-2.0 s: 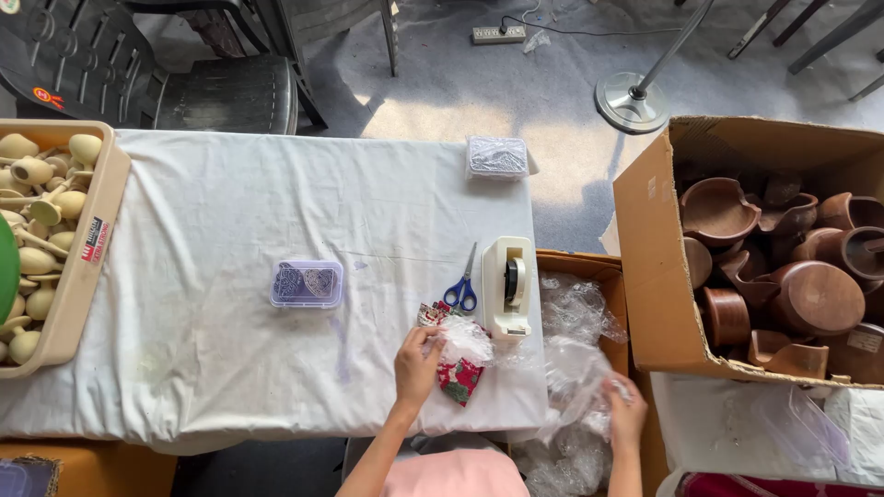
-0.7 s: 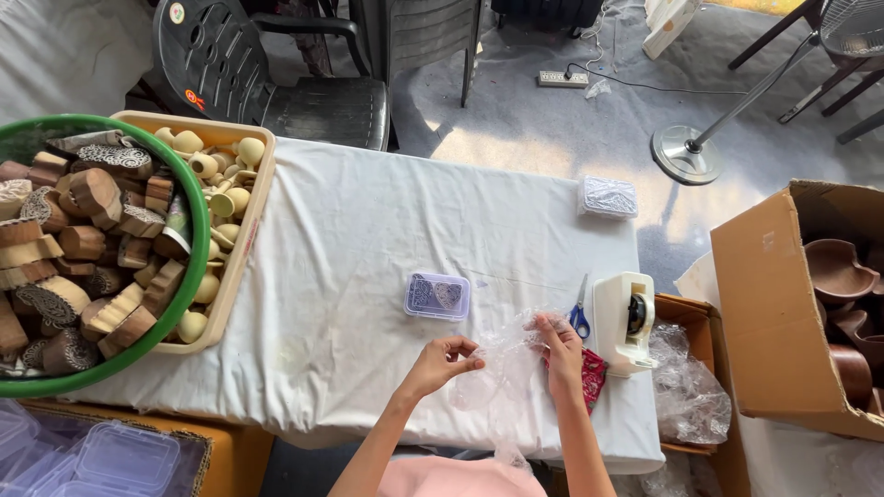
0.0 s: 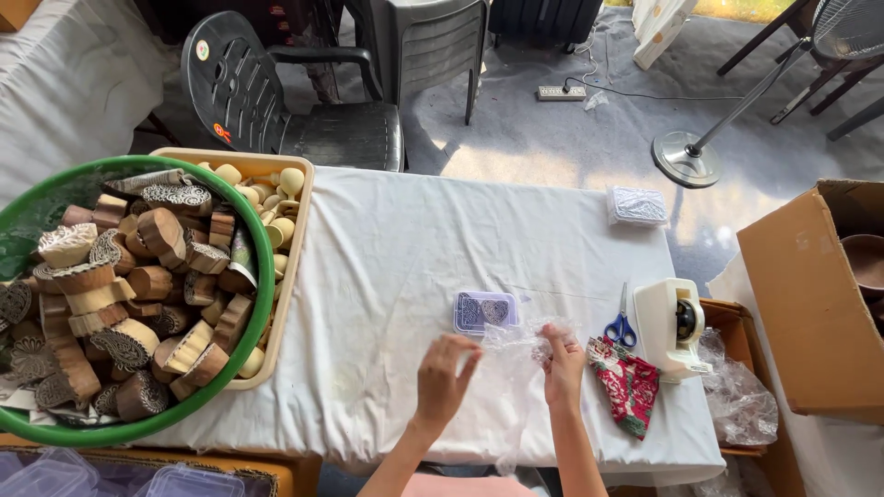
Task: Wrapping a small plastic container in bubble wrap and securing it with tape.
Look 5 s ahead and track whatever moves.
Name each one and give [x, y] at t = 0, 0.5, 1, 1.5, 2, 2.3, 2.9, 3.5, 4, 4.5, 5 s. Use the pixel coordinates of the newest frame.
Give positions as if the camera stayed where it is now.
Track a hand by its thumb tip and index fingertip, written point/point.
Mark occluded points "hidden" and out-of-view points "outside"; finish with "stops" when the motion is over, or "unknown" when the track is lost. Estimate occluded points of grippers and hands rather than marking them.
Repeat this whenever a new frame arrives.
clear bubble wrap sheet: [514, 366] [492, 368] [499, 365] [508, 361] [499, 370] [490, 365] [501, 358] [528, 376] [511, 386] [476, 379] [515, 373]
left hand: [482, 353]/[470, 339] [484, 347]/[494, 339] [478, 351]/[468, 332] [486, 353]/[487, 344] [473, 338]/[471, 334] [460, 332]/[460, 330] [419, 339]/[429, 353] [479, 355]/[485, 348] [425, 332]/[436, 332] [477, 337]/[474, 331] [473, 351]/[480, 323]
right hand: [552, 328]/[547, 327] [510, 349]/[520, 321] [530, 351]/[543, 339] [498, 364]/[520, 328] [514, 364]/[528, 348] [507, 364]/[512, 352] [555, 350]/[556, 333] [552, 356]/[536, 342] [584, 362]/[573, 348] [472, 362]/[503, 315] [523, 339]/[516, 324]

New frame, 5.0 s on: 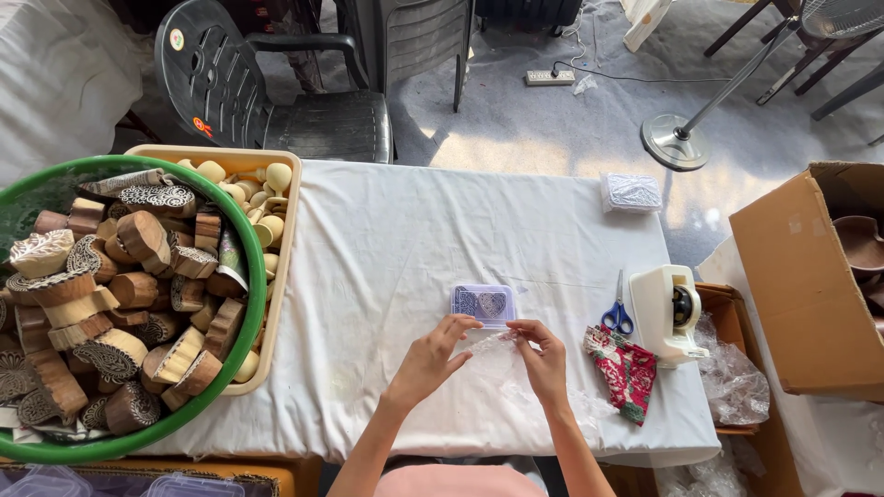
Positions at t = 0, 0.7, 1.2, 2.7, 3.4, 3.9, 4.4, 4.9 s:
clear bubble wrap sheet: [511, 373] [524, 363] [509, 362] [479, 384] [497, 375] [498, 382] [540, 372] [517, 408]
left hand: [468, 353]/[474, 325] [482, 357]/[477, 351] [507, 359]/[498, 354] [485, 367]/[470, 352] [448, 335]/[445, 346] [459, 364]/[453, 344] [508, 374]/[481, 333] [502, 363]/[496, 347]
right hand: [518, 337]/[510, 323] [544, 317]/[545, 304] [521, 329]/[515, 315] [492, 361]/[487, 330] [534, 328]/[529, 331] [522, 328]/[519, 318] [518, 321]/[516, 301] [513, 404]/[516, 368]

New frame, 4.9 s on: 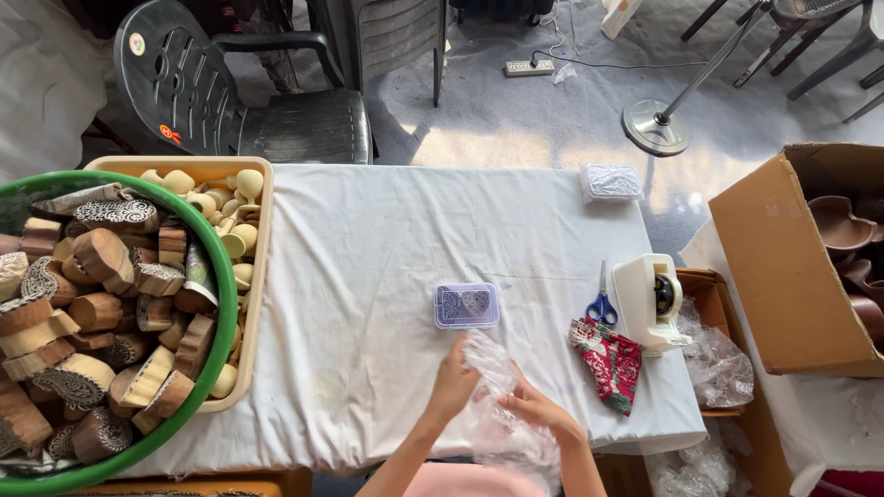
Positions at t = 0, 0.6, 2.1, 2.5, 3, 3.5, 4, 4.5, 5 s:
clear bubble wrap sheet: [506, 403] [811, 438] hidden hidden hidden hidden hidden hidden hidden
clear bubble wrap sheet: hidden hidden hidden [622, 391] [539, 385] [492, 351] [485, 338] [470, 360] [468, 362]
left hand: [488, 360]/[482, 343] [495, 395]/[488, 380] [487, 408]/[482, 397] [588, 396]/[583, 374] [522, 381]/[517, 360] [477, 372]/[459, 351] [453, 350]/[460, 337] [457, 345]/[456, 336] [448, 338]/[449, 330]
right hand: [501, 399]/[504, 363] [812, 441]/[815, 442] unknown

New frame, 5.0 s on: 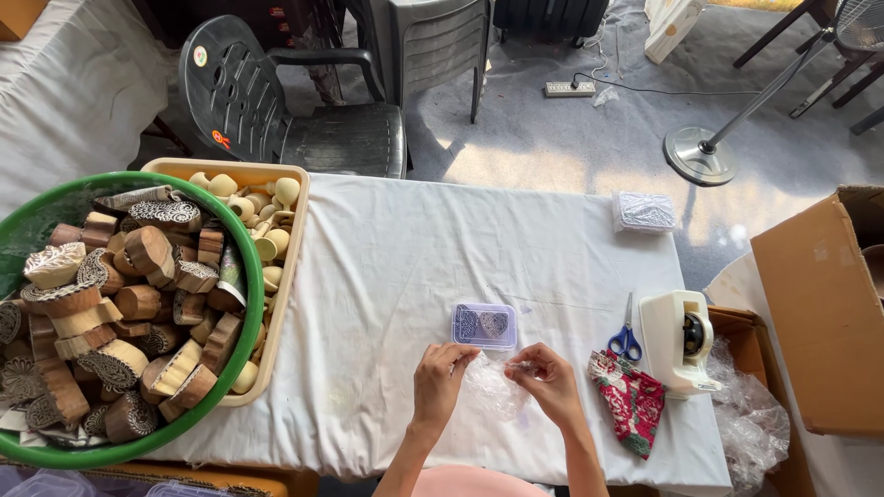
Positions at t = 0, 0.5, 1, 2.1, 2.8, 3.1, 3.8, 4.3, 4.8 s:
clear bubble wrap sheet: [492, 384] [498, 375] [503, 365] [526, 345] [540, 381] [523, 358] [504, 337] [499, 358] [502, 344]
left hand: [473, 358]/[474, 350] [497, 358]/[486, 348] [498, 340]/[490, 347] [456, 321]/[461, 329] [514, 348]/[521, 350] [503, 338]/[497, 317] [466, 308]/[456, 292] [484, 313]/[472, 309] [455, 323]/[416, 300]
right hand: [508, 372]/[514, 362] [508, 355]/[514, 345] [499, 348]/[504, 332] [555, 295]/[553, 293] [554, 324]/[551, 323] [563, 386]/[556, 375] [562, 310]/[557, 304] [491, 333]/[511, 292] [524, 306]/[533, 318]

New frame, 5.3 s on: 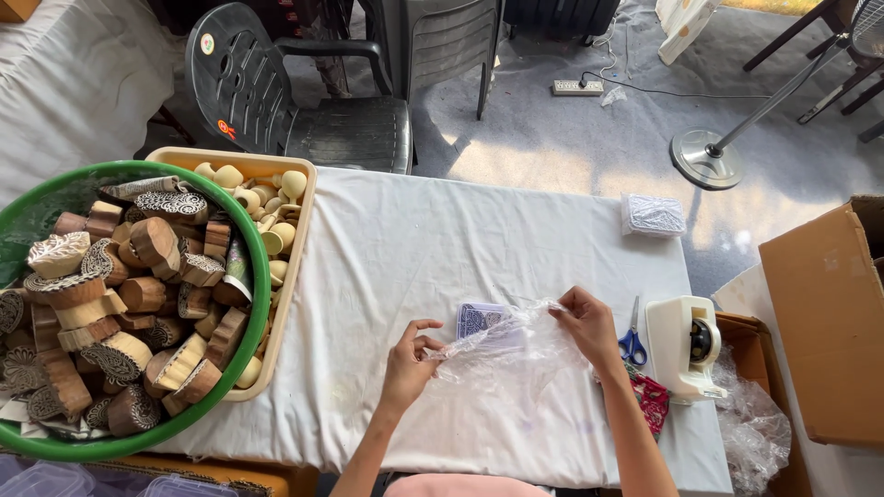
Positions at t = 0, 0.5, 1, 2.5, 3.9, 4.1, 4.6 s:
clear bubble wrap sheet: [500, 348] [496, 343] [500, 339] [478, 362] [467, 362] stops
left hand: [453, 356]/[436, 321] [489, 337]/[487, 306] [462, 315]/[452, 280] [485, 333]/[463, 324] [467, 342]/[453, 299] [479, 345]/[466, 333] [460, 312]/[468, 311]
right hand: [555, 304]/[562, 308] [500, 334]/[517, 305] [521, 345]/[524, 328] [497, 330]/[505, 332] [497, 342]/[497, 333] [489, 353]/[514, 320] [492, 364]/[484, 344]

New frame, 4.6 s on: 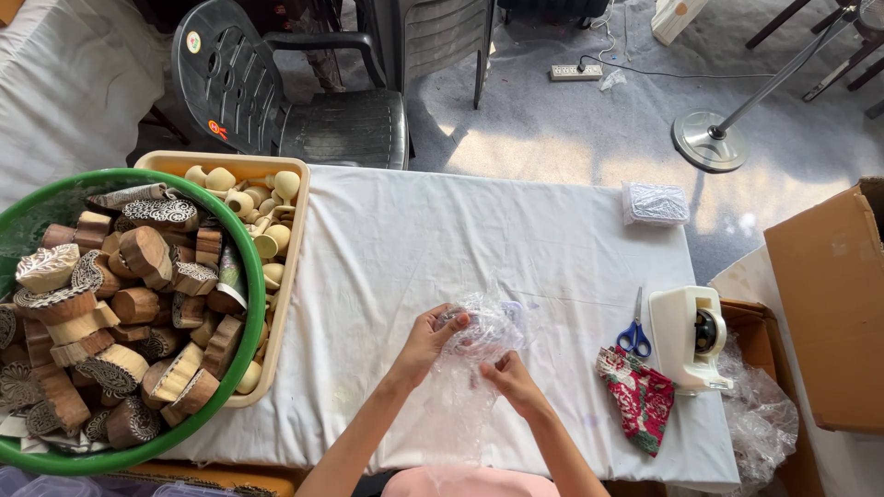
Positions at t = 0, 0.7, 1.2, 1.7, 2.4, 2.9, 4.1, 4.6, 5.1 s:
clear bubble wrap sheet: [472, 362] [469, 367] [489, 355] [489, 352] [480, 359] [487, 343] [479, 355] [475, 355] [461, 348]
left hand: [460, 314]/[468, 312] [433, 343]/[428, 341] [457, 352]/[450, 312] [445, 320]/[448, 326] [457, 319]/[461, 316] [434, 300]/[441, 296] [412, 337]/[408, 332] [478, 334]/[473, 329] [452, 326]/[442, 324]
right hand: [494, 364]/[486, 343] [527, 374]/[510, 369] [512, 332]/[495, 329] [549, 323]/[540, 311] [500, 330]/[503, 340] [544, 292]/[531, 293] [559, 301]/[555, 309] [507, 317]/[506, 326] [494, 312]/[492, 312]

